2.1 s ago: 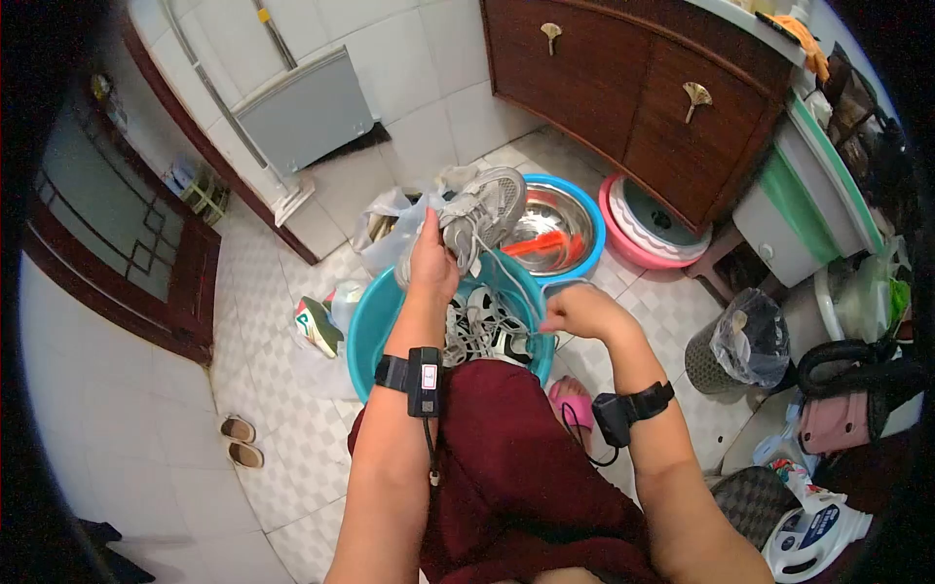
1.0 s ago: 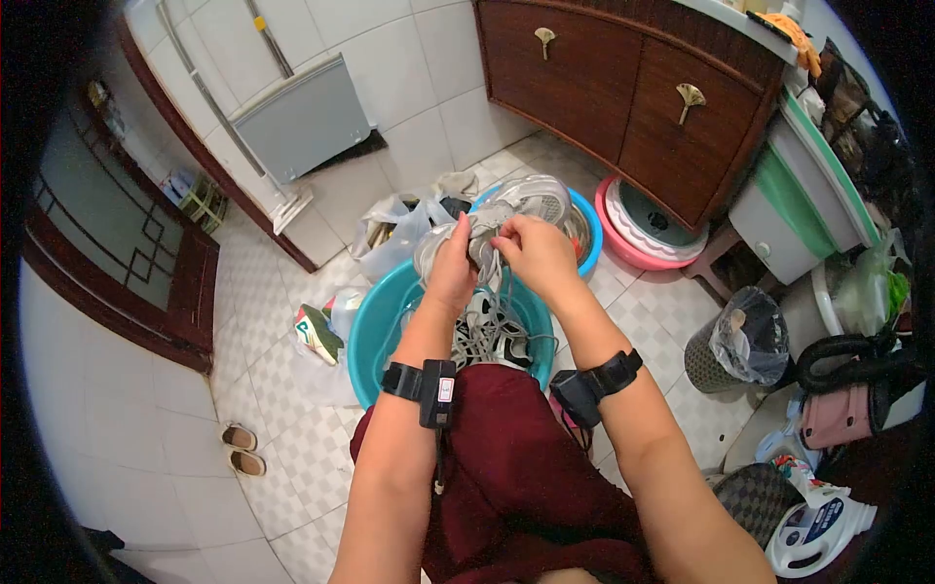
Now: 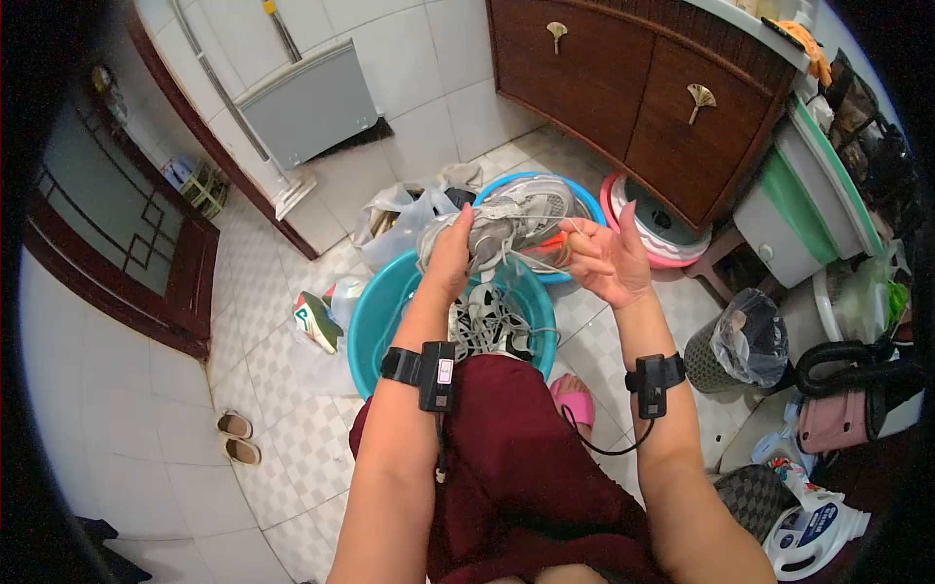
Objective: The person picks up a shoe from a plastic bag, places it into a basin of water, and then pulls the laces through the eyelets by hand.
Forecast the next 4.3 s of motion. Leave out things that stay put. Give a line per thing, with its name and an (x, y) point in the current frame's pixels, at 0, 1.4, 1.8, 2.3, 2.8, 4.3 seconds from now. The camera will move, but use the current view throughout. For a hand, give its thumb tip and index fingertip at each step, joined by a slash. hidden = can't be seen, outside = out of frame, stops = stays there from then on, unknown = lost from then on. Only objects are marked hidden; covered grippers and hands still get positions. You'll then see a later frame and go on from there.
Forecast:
grey mesh sneaker: (500, 226) (505, 244) (510, 245) (509, 246) (508, 245) (498, 212)
grey shoelace: (532, 239) (523, 232) (522, 230) (523, 237) (548, 234) (507, 218)
left hand: (467, 206)/(494, 216) (482, 208)/(507, 217) (483, 212)/(506, 222) (484, 210)/(507, 219) (485, 214)/(504, 224) (467, 202)/(494, 201)
right hand: (627, 201)/(568, 223) (556, 217)/(552, 212) (554, 225)/(548, 218) (541, 225)/(541, 219) (607, 202)/(611, 204) (514, 216)/(526, 216)

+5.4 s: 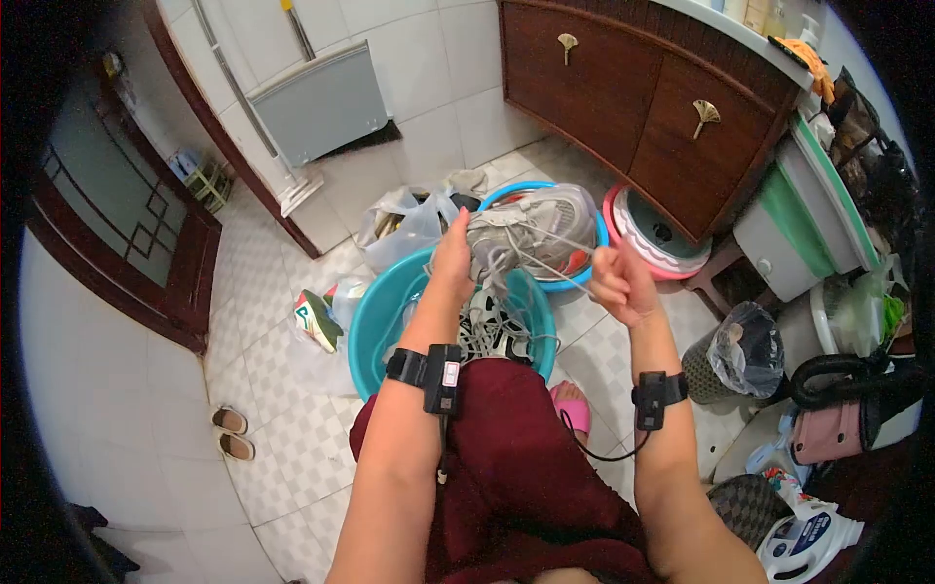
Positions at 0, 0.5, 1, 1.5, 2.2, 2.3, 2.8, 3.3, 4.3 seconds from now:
grey mesh sneaker: (511, 234) (508, 236) (484, 228) (501, 229) (505, 244) (506, 248) (509, 241) stops
grey shoelace: (548, 248) (558, 245) (550, 239) (513, 226) (522, 239) (522, 242) (545, 234) (529, 241) (535, 226)
left hand: (462, 210)/(487, 214) (464, 214)/(489, 218) (446, 210)/(467, 210) (470, 209)/(496, 212) (473, 217)/(497, 223) (481, 218)/(503, 227) (467, 216)/(490, 221) stops
right hand: (612, 254)/(602, 277) (616, 245)/(617, 268) (628, 265)/(642, 256) (521, 229)/(525, 227) (529, 236)/(535, 248) (525, 242)/(533, 257) (621, 222)/(594, 238) (551, 236)/(566, 214) (597, 201)/(601, 200)

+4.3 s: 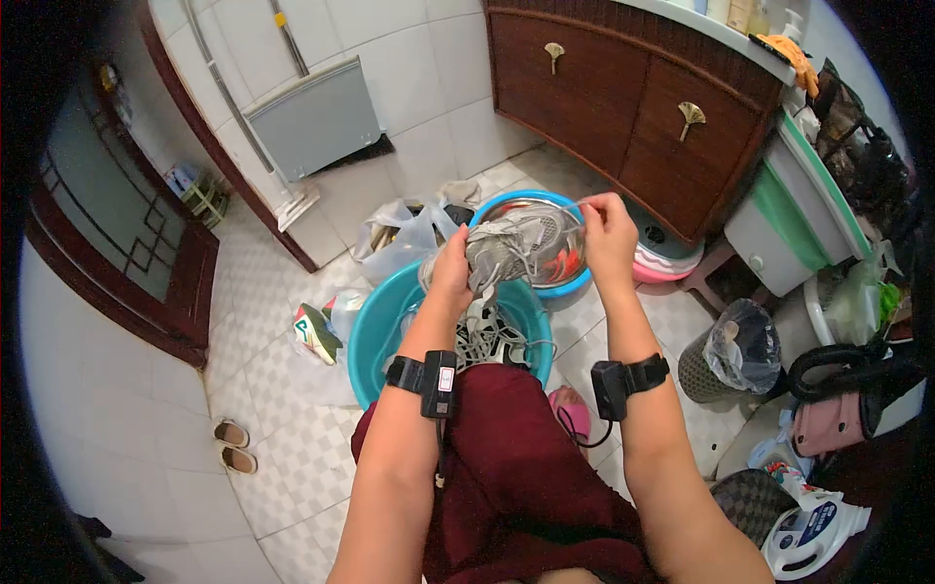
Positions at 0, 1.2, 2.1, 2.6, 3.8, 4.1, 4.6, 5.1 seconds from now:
grey mesh sneaker: (503, 247) (496, 236) (492, 230) (493, 231) (481, 234) (483, 248) stops
grey shoelace: (526, 234) (516, 240) (510, 235) (511, 232) (502, 224) (504, 231) (503, 239) (497, 240)
right hand: (586, 207)/(589, 206) (523, 241)/(531, 241) (520, 236)/(527, 231) (522, 237)/(526, 234) (512, 218)/(517, 223) (518, 225)/(522, 231) (515, 227)/(515, 219) (515, 236)/(511, 231)

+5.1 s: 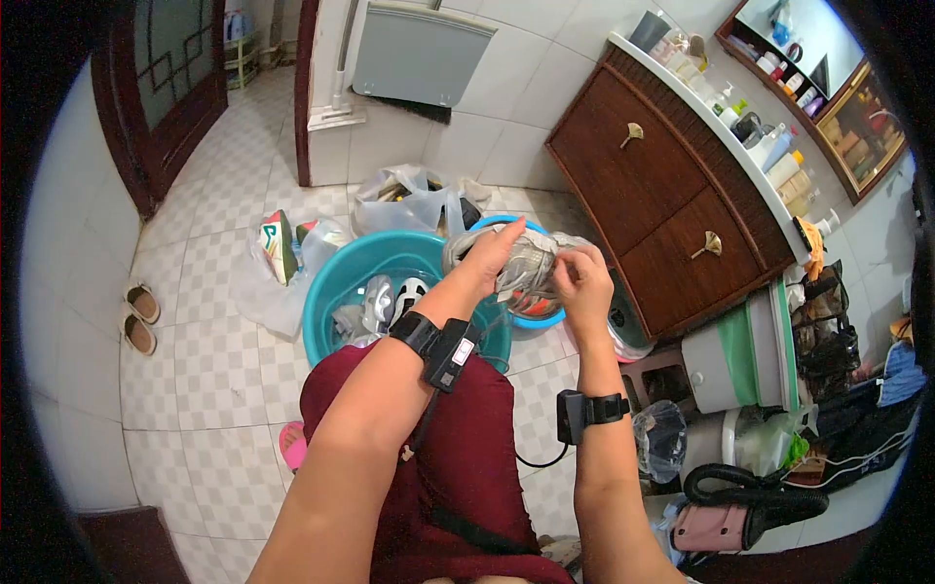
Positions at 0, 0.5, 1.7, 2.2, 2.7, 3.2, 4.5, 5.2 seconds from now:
grey mesh sneaker: (526, 263) (524, 266) (529, 275) (531, 266) (531, 258) (531, 261) (520, 271) (506, 265)
grey shoelace: (546, 258) (544, 263) (566, 264) (556, 291) (552, 263) (548, 264) (558, 300) (583, 297)
left hand: (521, 217)/(535, 235) (524, 223)/(537, 237) (528, 233)/(536, 248) (521, 226)/(529, 239) (521, 222)/(534, 237) (523, 225)/(533, 240) (503, 220)/(508, 233) (483, 215)/(487, 228)
right hand: (563, 263)/(563, 258) (562, 257)/(571, 252) (603, 254)/(605, 252) (561, 322)/(566, 324) (561, 259)/(563, 264) (558, 268)/(565, 272) (582, 316)/(578, 337) (647, 327)/(631, 331)

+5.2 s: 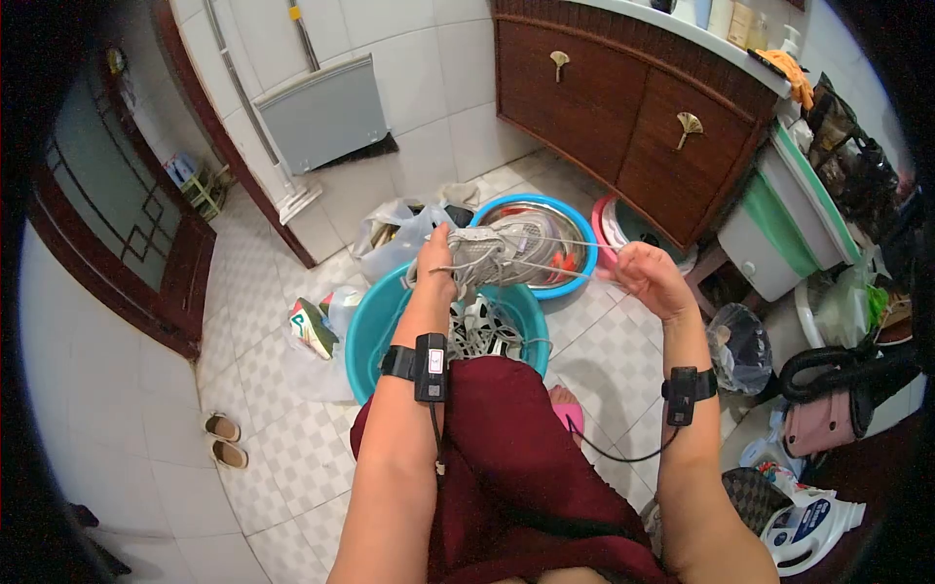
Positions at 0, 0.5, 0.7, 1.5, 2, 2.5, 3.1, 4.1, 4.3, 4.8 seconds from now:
grey mesh sneaker: (488, 254) (489, 258) (494, 255) (474, 245) (495, 262) (513, 261) (507, 238) (503, 266) (501, 270) (483, 253)
grey shoelace: (552, 254) (558, 269) (521, 261) (534, 297) (522, 258) (542, 244) (499, 271) (519, 265) (517, 266) (546, 254)
left hand: (440, 222)/(455, 230) (446, 219)/(460, 232) (446, 220)/(463, 228) (432, 216)/(448, 222) (465, 220)/(479, 230) (481, 217)/(500, 229) (473, 213)/(498, 216) (484, 225)/(504, 235) (484, 224)/(504, 239) (441, 220)/(459, 229)
right hand: (635, 251)/(621, 263) (616, 300)/(627, 274) (562, 278)/(575, 244) (590, 331)/(595, 322) (532, 249)/(543, 242) (564, 237)/(574, 229) (518, 277)/(513, 264) (538, 267)/(532, 264) (536, 273)/(530, 268) (596, 262)/(612, 258)

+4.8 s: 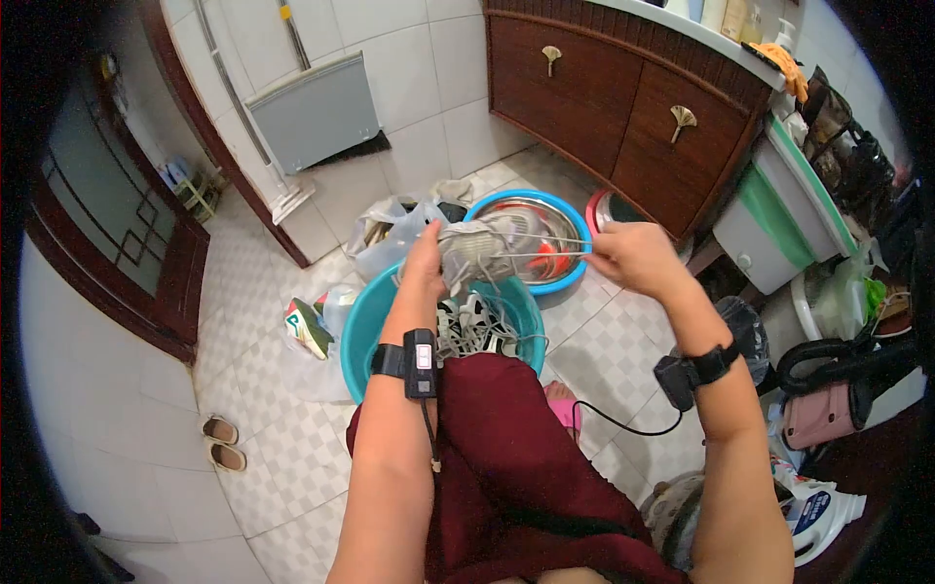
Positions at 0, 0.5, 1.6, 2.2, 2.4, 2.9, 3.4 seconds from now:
grey mesh sneaker: (478, 250) (468, 238) (476, 239) (453, 228) (454, 236) (436, 231) (391, 278)
grey shoelace: (541, 250) (571, 260) (496, 283) (545, 309) (530, 305) (499, 323) (483, 325)
left hand: (434, 217)/(453, 226) (422, 217)/(442, 221) (434, 212)/(459, 217) (406, 214)/(428, 214) (404, 215)/(423, 216) (383, 201)/(406, 209) (354, 262)/(374, 263)
right hand: (592, 257)/(607, 253) (657, 264)/(664, 263) (504, 271)/(517, 273) (557, 259)/(560, 279) (541, 262)/(535, 277) (498, 286)/(498, 290) (472, 305)/(470, 300)

